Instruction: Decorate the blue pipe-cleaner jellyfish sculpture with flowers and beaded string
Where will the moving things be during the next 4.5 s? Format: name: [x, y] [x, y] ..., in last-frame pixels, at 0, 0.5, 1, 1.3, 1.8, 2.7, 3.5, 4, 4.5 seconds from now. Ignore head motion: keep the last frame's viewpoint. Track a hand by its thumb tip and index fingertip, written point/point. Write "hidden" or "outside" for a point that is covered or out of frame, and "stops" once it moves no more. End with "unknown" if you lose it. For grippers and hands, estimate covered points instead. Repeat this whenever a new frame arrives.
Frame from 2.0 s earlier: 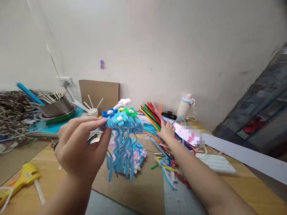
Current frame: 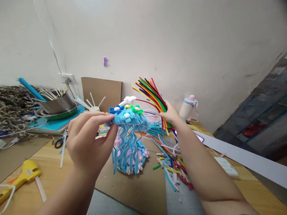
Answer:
blue pipe-cleaner jellyfish with flowers: [128, 125] [129, 124] [127, 123] [129, 121] [133, 120] stops
bundle of multicolored pipe cleaners: [159, 103] [147, 107] [145, 112] stops
left hand: [114, 123]/[116, 119] [114, 123]/[115, 119] [113, 123]/[115, 119] [115, 120]/[116, 116] [119, 114]/[121, 113] [118, 120]/[120, 117] [121, 120]/[120, 127] [120, 119]/[121, 119] [119, 119]/[121, 117]
right hand: [161, 113]/[162, 99] [145, 110]/[140, 106] [148, 103]/[145, 102] [153, 124]/[150, 112] [147, 119]/[143, 118] [145, 118]/[142, 119] [146, 117]/[146, 122] [145, 120]/[144, 120] [144, 123]/[142, 120]

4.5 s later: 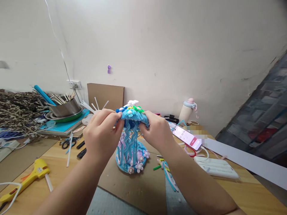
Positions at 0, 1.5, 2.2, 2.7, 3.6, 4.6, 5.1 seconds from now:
blue pipe-cleaner jellyfish with flowers: [132, 121] [133, 121] [134, 121] [134, 120] [136, 131] [141, 135] [132, 132]
left hand: [121, 119]/[123, 118] [121, 125]/[121, 115] [121, 124]/[119, 128] [119, 122]/[118, 124] [127, 137]/[123, 119] [126, 143]/[120, 131] [117, 133]/[120, 131]
right hand: [143, 123]/[141, 121] [148, 118]/[143, 116] [147, 119]/[146, 123] [147, 115]/[145, 114] [146, 130]/[145, 118] [160, 117]/[149, 118] [160, 120]/[153, 115]

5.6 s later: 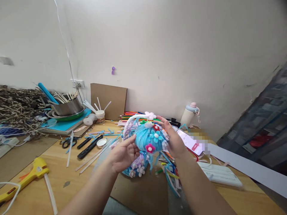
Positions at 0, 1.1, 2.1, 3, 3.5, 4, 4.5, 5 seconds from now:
blue pipe-cleaner jellyfish with flowers: [149, 140] [147, 137] [148, 128] [142, 128] stops
left hand: [137, 136]/[141, 138] [136, 135]/[136, 134] [135, 146]/[131, 124] [128, 129]/[131, 122] [130, 127]/[133, 126] [129, 127]/[131, 127] [129, 124]/[130, 126] [128, 127]/[128, 130]
right hand: [166, 120]/[158, 116] [158, 140]/[158, 123] unknown

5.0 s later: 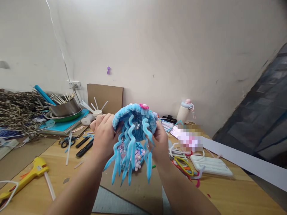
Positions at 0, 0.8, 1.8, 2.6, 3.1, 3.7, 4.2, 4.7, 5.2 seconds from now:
left hand: [120, 124]/[121, 127] [120, 124]/[116, 131] [115, 124]/[111, 134] [117, 131]/[113, 139] [118, 131]/[113, 139] [117, 122]/[118, 118] [118, 120]/[117, 124] [113, 121]/[116, 110] [121, 133]/[122, 137]
right hand: [145, 128]/[146, 126] [145, 129]/[146, 128] [144, 129]/[147, 131] [145, 129]/[148, 130] [143, 130]/[146, 131] [143, 130]/[145, 129] [144, 133]/[146, 134] [148, 126]/[149, 126] [145, 128]/[145, 127]

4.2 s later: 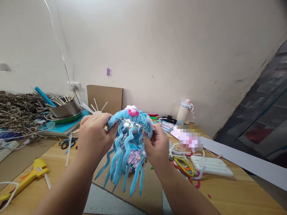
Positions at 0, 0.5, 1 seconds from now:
left hand: [117, 121]/[116, 125] [112, 122]/[115, 111] [120, 134]/[121, 137]
right hand: [143, 134]/[145, 135] [147, 127]/[148, 127] [144, 129]/[145, 128]

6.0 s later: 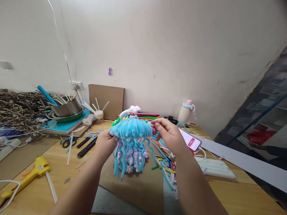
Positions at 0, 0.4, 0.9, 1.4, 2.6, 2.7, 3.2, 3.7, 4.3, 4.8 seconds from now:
blue pipe-cleaner jellyfish with flowers: [132, 133] [136, 134] [138, 134] [139, 133] [134, 132] stops
left hand: [119, 136]/[119, 142] [125, 139]/[127, 140] [121, 141]/[121, 131] [126, 133]/[127, 126] [131, 117]/[128, 111] [134, 117]/[131, 112] [130, 117]/[132, 112] [124, 113]/[125, 111] [138, 146]/[129, 123] [119, 145]/[118, 126]
right hand: [154, 126]/[150, 125] [145, 140]/[144, 119] [145, 146]/[144, 121] unknown

